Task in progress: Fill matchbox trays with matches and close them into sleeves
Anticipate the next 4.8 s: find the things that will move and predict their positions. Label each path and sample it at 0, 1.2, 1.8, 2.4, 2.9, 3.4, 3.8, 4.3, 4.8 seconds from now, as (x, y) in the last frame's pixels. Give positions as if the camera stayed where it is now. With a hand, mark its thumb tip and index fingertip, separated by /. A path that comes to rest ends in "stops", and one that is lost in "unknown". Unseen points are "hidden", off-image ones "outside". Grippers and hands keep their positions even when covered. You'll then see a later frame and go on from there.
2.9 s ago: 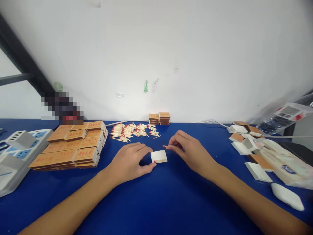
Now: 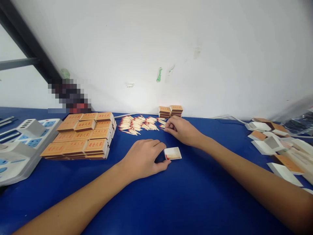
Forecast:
white matchbox tray: (173, 153) (171, 151) (172, 153) (172, 153) (172, 154) (171, 151) (170, 151) (161, 140) (162, 141)
pair of red-tipped matches: (163, 127) (181, 146) (174, 154) hidden hidden hidden hidden hidden hidden
red-tipped match: hidden hidden hidden hidden (164, 126) (164, 127) (165, 129) (162, 136) hidden
left hand: (168, 160)/(164, 153) (167, 158)/(163, 151) (168, 158)/(164, 151) (167, 160)/(164, 152) (167, 160)/(163, 154) (166, 158)/(162, 151) (165, 157)/(161, 150) (159, 146)/(152, 144) (158, 146)/(153, 144)
right hand: (166, 129)/(166, 129) (187, 145)/(187, 148) (182, 150)/(182, 152) (170, 130)/(172, 132) (166, 126)/(167, 127) (166, 126)/(167, 128) (166, 128)/(167, 129) (164, 133)/(167, 137) (167, 127)/(168, 127)

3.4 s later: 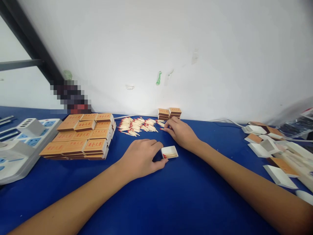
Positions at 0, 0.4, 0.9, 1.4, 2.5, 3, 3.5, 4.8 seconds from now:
white matchbox tray: (170, 152) (169, 152) (160, 141) (161, 143) (159, 142) (157, 140) (155, 139) (158, 141)
red-tipped match: (163, 129) (164, 131) (161, 137) hidden hidden hidden hidden hidden
pair of red-tipped matches: hidden hidden hidden (164, 128) (162, 125) (161, 126) (155, 137) hidden
left hand: (165, 159)/(161, 152) (164, 158)/(160, 152) (158, 147)/(152, 145) (157, 148)/(152, 145) (156, 147)/(151, 144) (154, 145)/(149, 143) (153, 144)/(148, 141) (156, 146)/(151, 143)
right hand: (165, 128)/(166, 129) (165, 129)/(166, 131) (163, 135)/(165, 139) (166, 129)/(167, 129) (164, 127)/(163, 128) (164, 126)/(166, 129) (160, 134)/(160, 136) (164, 126)/(164, 128)

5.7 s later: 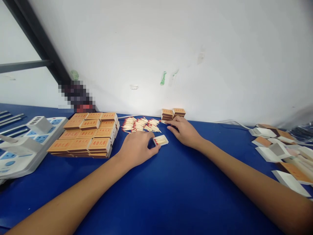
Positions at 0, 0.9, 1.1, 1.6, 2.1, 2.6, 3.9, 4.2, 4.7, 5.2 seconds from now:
red-tipped match: (164, 122) (165, 129) (164, 128) (159, 138) hidden hidden hidden hidden hidden hidden
right hand: (169, 126)/(164, 124) (167, 129)/(169, 129) (167, 129)/(169, 131) (164, 135)/(165, 138) (165, 130)/(163, 129) (169, 127)/(167, 126) (167, 126)/(165, 122) (166, 126)/(163, 121) (164, 125)/(161, 122) (169, 126)/(169, 127)

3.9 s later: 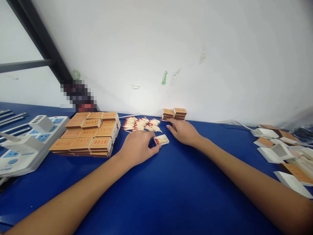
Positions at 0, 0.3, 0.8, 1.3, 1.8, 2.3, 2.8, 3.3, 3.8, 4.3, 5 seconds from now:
white matchbox tray: (162, 140) (161, 140) (162, 141) (162, 141) (163, 142) (166, 145) (167, 145) (166, 146) (167, 146) (173, 154) (173, 154)
red-tipped match: hidden hidden (162, 121) (165, 126) (168, 140) (166, 142) hidden hidden hidden hidden hidden
left hand: (159, 145)/(154, 142) (159, 145)/(154, 141) (160, 146)/(153, 144) (159, 146)/(154, 144) (161, 146)/(155, 144) (163, 149)/(158, 145) (163, 150)/(159, 146) (163, 151)/(159, 145) (163, 151)/(159, 145) (168, 159)/(164, 152) (169, 159)/(165, 153)
right hand: (168, 126)/(165, 122) (167, 126)/(163, 120) (164, 125)/(161, 121) (169, 126)/(169, 127) (174, 137)/(174, 140) (171, 141)/(171, 143) (166, 135)/(166, 136) (162, 120)/(162, 119) (162, 119)/(164, 120) (162, 126)/(163, 129) (163, 130)/(164, 133)

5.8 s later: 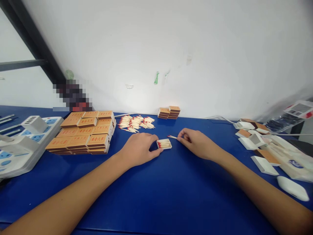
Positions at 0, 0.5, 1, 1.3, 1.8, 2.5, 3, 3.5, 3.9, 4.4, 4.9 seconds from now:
white matchbox tray: (164, 144) (164, 143) (165, 144) (165, 144) (167, 150) (168, 151) (170, 153) (173, 159) (170, 154) (170, 152) (169, 150)
small bunch of red-tipped matches: (173, 137) (172, 135) (167, 140) (165, 142) hidden hidden hidden hidden hidden hidden hidden
small bunch of red-tipped matches: hidden hidden hidden hidden hidden (154, 126) (174, 140) (174, 142) (174, 142) (173, 142) (170, 146)
left hand: (161, 149)/(158, 143) (161, 148)/(157, 144) (161, 148)/(158, 143) (162, 149)/(159, 144) (164, 155)/(161, 149) (165, 157)/(161, 151) (166, 159)/(165, 150) (168, 164)/(167, 156) (167, 160)/(165, 152) (166, 158)/(165, 150) (165, 156)/(163, 148)
right hand: (179, 138)/(179, 140) (177, 136)/(177, 139) (172, 139)/(172, 141) (171, 143)/(170, 144) (170, 138)/(169, 141) (158, 127)/(160, 129) (178, 138)/(179, 141) (179, 143)/(181, 145) (179, 141)/(181, 145) (177, 141)/(178, 144) (177, 144)/(177, 147)

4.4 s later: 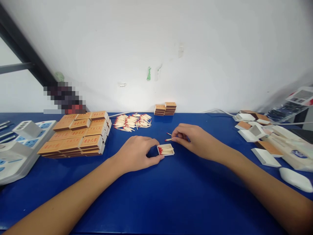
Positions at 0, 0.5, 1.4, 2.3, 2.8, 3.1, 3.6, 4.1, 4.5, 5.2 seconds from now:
white matchbox tray: (166, 150) (165, 148) (171, 158) (168, 153) (163, 145) stops
red-tipped match: hidden hidden (151, 121) (162, 128) (162, 141) (163, 143) hidden hidden hidden hidden
left hand: (162, 156)/(160, 148) (161, 154)/(159, 146) (166, 164)/(162, 158) (163, 158)/(160, 152) (159, 150)/(156, 144) stops
right hand: (173, 138)/(174, 141) (172, 141)/(173, 145) (152, 120)/(157, 126) (165, 128)/(167, 130) (172, 138)/(171, 143) (173, 141)/(169, 145) (169, 141)/(173, 145) (166, 143)/(172, 147) (165, 144)/(169, 147) (167, 144)/(169, 148)

